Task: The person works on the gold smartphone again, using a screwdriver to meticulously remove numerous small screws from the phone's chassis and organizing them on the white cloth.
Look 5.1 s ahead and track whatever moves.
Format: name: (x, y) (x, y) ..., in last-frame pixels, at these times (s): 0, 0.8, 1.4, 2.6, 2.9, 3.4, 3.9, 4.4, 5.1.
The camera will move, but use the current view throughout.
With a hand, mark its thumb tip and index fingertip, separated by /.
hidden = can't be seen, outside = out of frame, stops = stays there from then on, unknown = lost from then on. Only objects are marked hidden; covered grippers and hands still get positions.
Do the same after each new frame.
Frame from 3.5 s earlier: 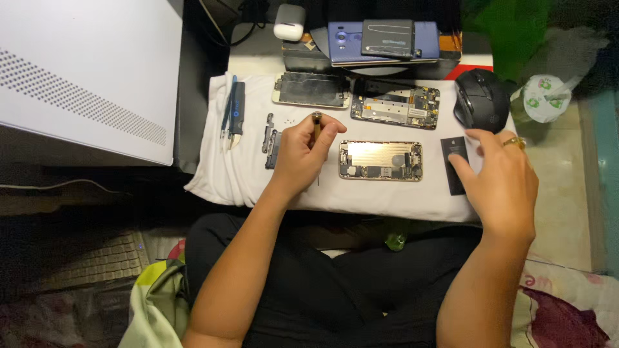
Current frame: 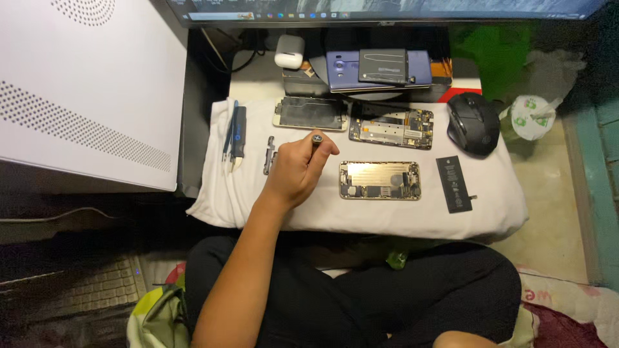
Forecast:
small precision screwdriver: (316, 146) (305, 138) (305, 139) (329, 139) (335, 140) (336, 141) (336, 140) (336, 140) (343, 144)
left hand: (328, 142)/(334, 154) (315, 138)/(324, 134) (320, 140)/(325, 134) (339, 149)/(324, 114) (343, 147)/(331, 115) (344, 149)/(336, 118) (343, 148)/(335, 117) (344, 150)/(336, 118) (349, 153)/(349, 124)
right hand: outside (357, 203)/(358, 166) (355, 201)/(356, 168) (353, 201)/(361, 162) stops

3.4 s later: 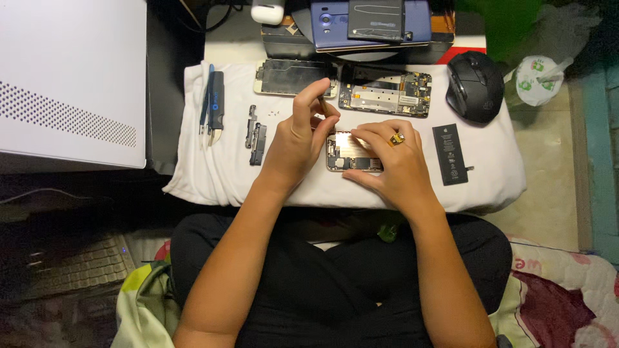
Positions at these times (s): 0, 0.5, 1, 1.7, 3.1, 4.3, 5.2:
small precision screwdriver: (324, 107) (323, 107) (324, 107) (332, 111) (336, 111) (339, 113) (332, 108)
left hand: (333, 116)/(323, 81) (332, 116)/(322, 80) (333, 118)/(323, 81) (338, 121)/(337, 87) (343, 123)/(345, 88) (339, 125)/(350, 88) (336, 123)/(336, 82)

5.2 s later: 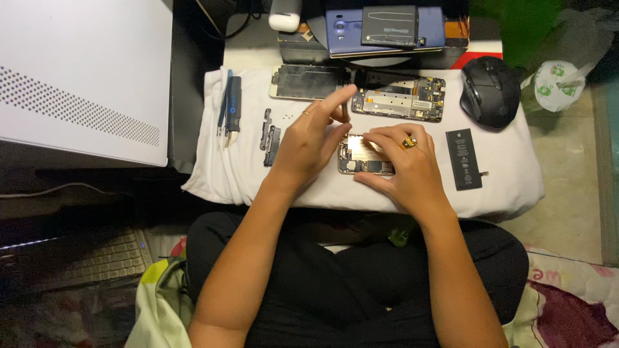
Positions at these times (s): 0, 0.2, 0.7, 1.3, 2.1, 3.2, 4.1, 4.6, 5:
small precision screwdriver: (344, 111) (329, 107) (302, 94) (296, 93) (338, 114) (351, 120) (350, 117) stops
left hand: (349, 125)/(349, 85) (335, 115)/(322, 73) (313, 105)/(308, 91) (304, 99)/(289, 69) (344, 127)/(338, 87) (352, 132)/(361, 97) (352, 132)/(359, 93) stops

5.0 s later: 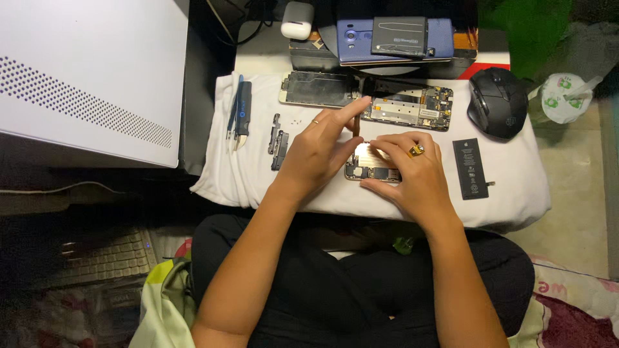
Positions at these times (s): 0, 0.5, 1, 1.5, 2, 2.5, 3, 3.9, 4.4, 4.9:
small precision screwdriver: (356, 125) (330, 109) (319, 107) (318, 108) (345, 121) (347, 121) (357, 131) (358, 129) stops
left hand: (361, 139)/(366, 98) (335, 118)/(316, 72) (332, 115)/(324, 105) (329, 115)/(320, 93) (352, 130)/(344, 90) (353, 134)/(350, 94) (358, 141)/(373, 106) (360, 141)/(370, 110) (358, 141)/(366, 110) (355, 138)/(366, 104)

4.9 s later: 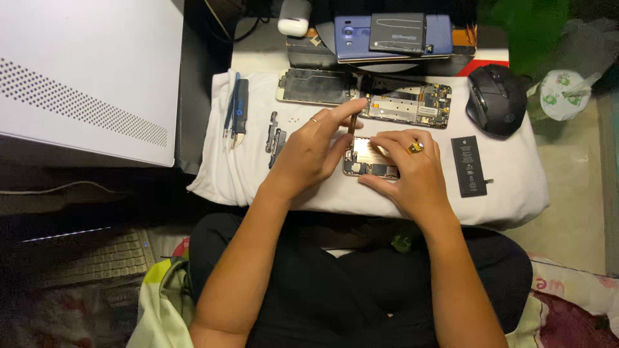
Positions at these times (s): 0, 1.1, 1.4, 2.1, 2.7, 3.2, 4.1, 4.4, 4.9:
small precision screwdriver: (353, 123) (313, 106) (307, 102) (346, 124) (356, 136) (351, 131) stops
left hand: (352, 137)/(363, 102) (324, 113)/(316, 102) (319, 109)/(310, 98) (350, 138)/(352, 98) (351, 149)/(367, 116) (355, 144)/(365, 114) (360, 139)/(362, 126) stops

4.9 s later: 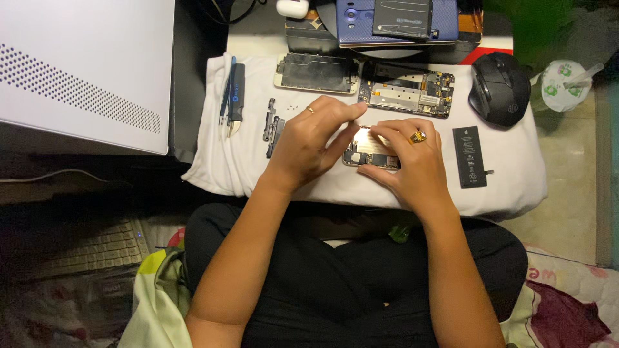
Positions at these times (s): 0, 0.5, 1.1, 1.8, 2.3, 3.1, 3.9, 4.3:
small precision screwdriver: (352, 124) (355, 124) (354, 125) (350, 123) (347, 114) (306, 89) (344, 105) (345, 108)
left hand: (359, 125)/(364, 113) (360, 128)/(367, 120) (361, 127)/(369, 120) (358, 127)/(362, 114) (355, 128)/(356, 92) (320, 93)/(313, 88) (349, 118)/(345, 80) (352, 118)/(347, 82)

